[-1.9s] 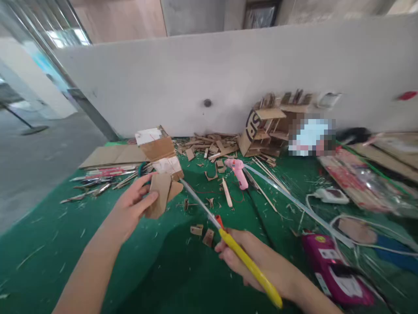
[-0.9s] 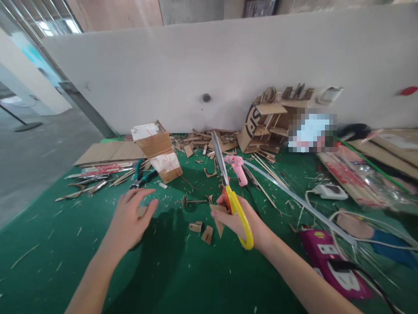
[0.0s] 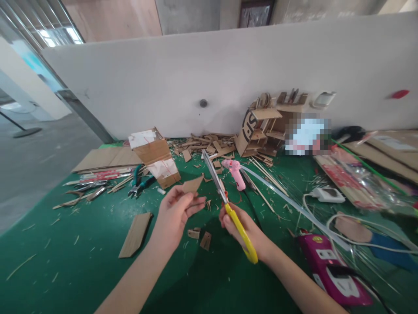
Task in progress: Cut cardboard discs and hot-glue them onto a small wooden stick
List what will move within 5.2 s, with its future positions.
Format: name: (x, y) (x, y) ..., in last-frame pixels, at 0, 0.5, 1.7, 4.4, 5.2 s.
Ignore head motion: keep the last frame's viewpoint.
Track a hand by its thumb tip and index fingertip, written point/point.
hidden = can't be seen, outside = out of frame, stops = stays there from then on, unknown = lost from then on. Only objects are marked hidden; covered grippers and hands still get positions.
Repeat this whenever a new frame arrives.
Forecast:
small cardboard piece: (192, 186) (195, 166) (206, 165) (206, 170) (206, 172)
left hand: (195, 194)/(192, 192) (202, 174)/(199, 176) (212, 172)/(209, 178) (213, 172)/(209, 183) (210, 175)/(205, 186)
right hand: (219, 217)/(222, 222) (225, 224)/(218, 216) (220, 216)/(217, 210) (223, 222)/(216, 221) (221, 223)/(217, 222)

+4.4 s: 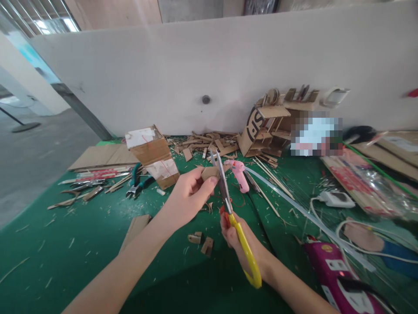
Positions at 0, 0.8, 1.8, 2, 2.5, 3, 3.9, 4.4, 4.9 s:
small cardboard piece: (210, 174) (210, 176) (209, 174) (207, 174) (204, 177) (201, 178) (203, 175) (205, 174) (208, 173)
left hand: (218, 177)/(213, 189) (214, 181)/(209, 192) (215, 176)/(211, 191) (213, 178)/(208, 193) (211, 182)/(201, 197) (208, 183)/(198, 199) (207, 175)/(195, 190) (211, 175)/(203, 186) (213, 177)/(212, 185)
right hand: (227, 229)/(219, 227) (225, 231)/(220, 227) (226, 229)/(223, 229) (225, 230)/(225, 231) (227, 233)/(219, 221) (223, 231)/(226, 233) (226, 233)/(222, 225) (224, 231)/(223, 230) (228, 228)/(223, 223)

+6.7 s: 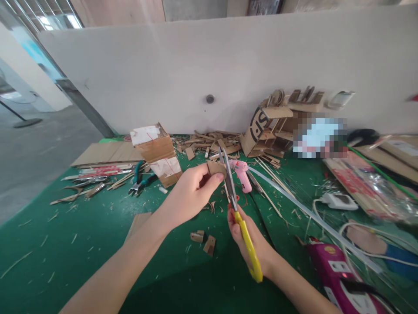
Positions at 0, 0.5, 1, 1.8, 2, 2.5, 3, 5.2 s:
left hand: (224, 175)/(222, 185) (220, 171)/(216, 187) (218, 174)/(215, 189) (221, 175)/(216, 188) (220, 175)/(218, 187) (218, 174)/(209, 188) (219, 175)/(210, 189) (217, 176)/(212, 193)
right hand: (230, 225)/(226, 220) (228, 223)/(226, 219) (230, 225)/(232, 229) (230, 228)/(226, 225) (228, 228)/(227, 229) (227, 227)/(227, 225) (230, 228)/(229, 230) (228, 230)/(229, 232)

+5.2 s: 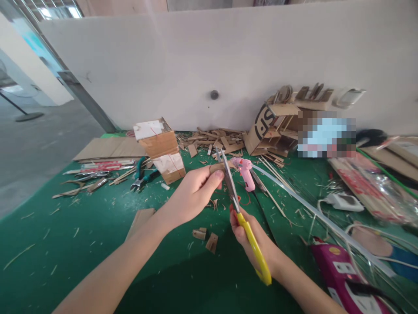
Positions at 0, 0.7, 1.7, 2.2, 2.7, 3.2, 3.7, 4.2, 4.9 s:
yellow and red handled scissors: (239, 214) (238, 215) (239, 213) (239, 212) (239, 212) (238, 211) (239, 210) (252, 194) (253, 195)
small cardboard piece: (218, 169) (216, 171) (220, 171) (220, 171) (218, 172) (216, 172) (206, 165) (229, 187) (223, 181)
left hand: (223, 172)/(217, 190) (221, 176)/(217, 192) (222, 172)/(215, 189) (223, 171)/(212, 188) (221, 174)/(215, 188) (221, 174)/(208, 188) (215, 171)/(202, 177) (215, 195)/(217, 203) (224, 180)/(223, 183)

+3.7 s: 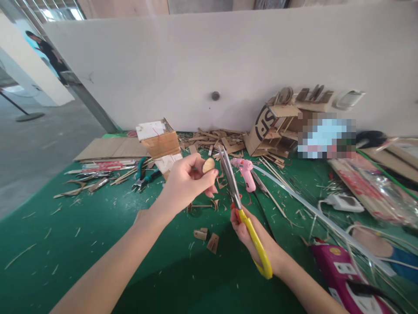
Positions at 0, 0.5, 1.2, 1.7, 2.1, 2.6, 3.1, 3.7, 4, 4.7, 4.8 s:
yellow and red handled scissors: (241, 210) (254, 194) (255, 195) (238, 208) (239, 209) (238, 211) stops
small cardboard piece: (208, 166) (231, 187) (225, 182) (216, 170) (219, 171) (218, 173) (216, 171) (215, 171) (216, 172) (211, 174) (210, 174)
left hand: (218, 171)/(204, 177) (217, 195)/(219, 203) (226, 180)/(224, 183) (221, 169)/(217, 171) (222, 170)/(219, 172) (223, 172)/(219, 174) (220, 172)/(219, 172) (219, 169)/(218, 170) (219, 170)/(219, 170) (214, 172)/(214, 176) (214, 173)/(213, 177)
right hand: (235, 225)/(232, 225) (233, 207)/(235, 206) (243, 206)/(240, 205) (235, 227)/(227, 220) (235, 228)/(227, 219) (235, 225)/(232, 228) (231, 224)/(240, 229) (234, 227)/(232, 224) (235, 224)/(233, 227) (230, 225)/(237, 227) (229, 225)/(239, 228)

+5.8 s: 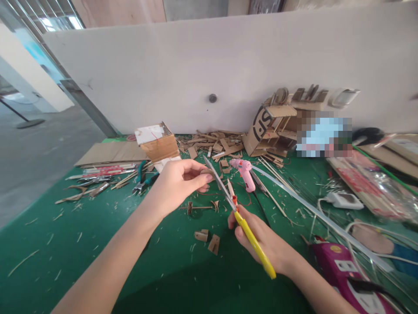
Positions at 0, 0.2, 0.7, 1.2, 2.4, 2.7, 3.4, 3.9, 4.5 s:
yellow and red handled scissors: (236, 212) (235, 212) (235, 211) (240, 207) (243, 206) (241, 207) (238, 209) (237, 211) (238, 213)
small cardboard piece: (208, 174) (207, 175) (207, 173) (206, 168) (205, 165) (209, 165) (214, 167) (211, 170) (214, 173)
left hand: (215, 175)/(214, 177) (214, 176)/(213, 177) (214, 174)/(211, 176) (208, 168)/(208, 160) (209, 163)/(204, 157) (209, 165)/(207, 163) (218, 172)/(209, 175) (219, 175)/(214, 172) (222, 177)/(214, 179)
right hand: (232, 226)/(234, 229) (231, 225)/(239, 233) (228, 225)/(240, 233) (235, 223)/(231, 221) (239, 223)/(230, 219) (238, 226)/(228, 217) (233, 227)/(227, 215) (233, 234)/(225, 214) (231, 226)/(231, 226)

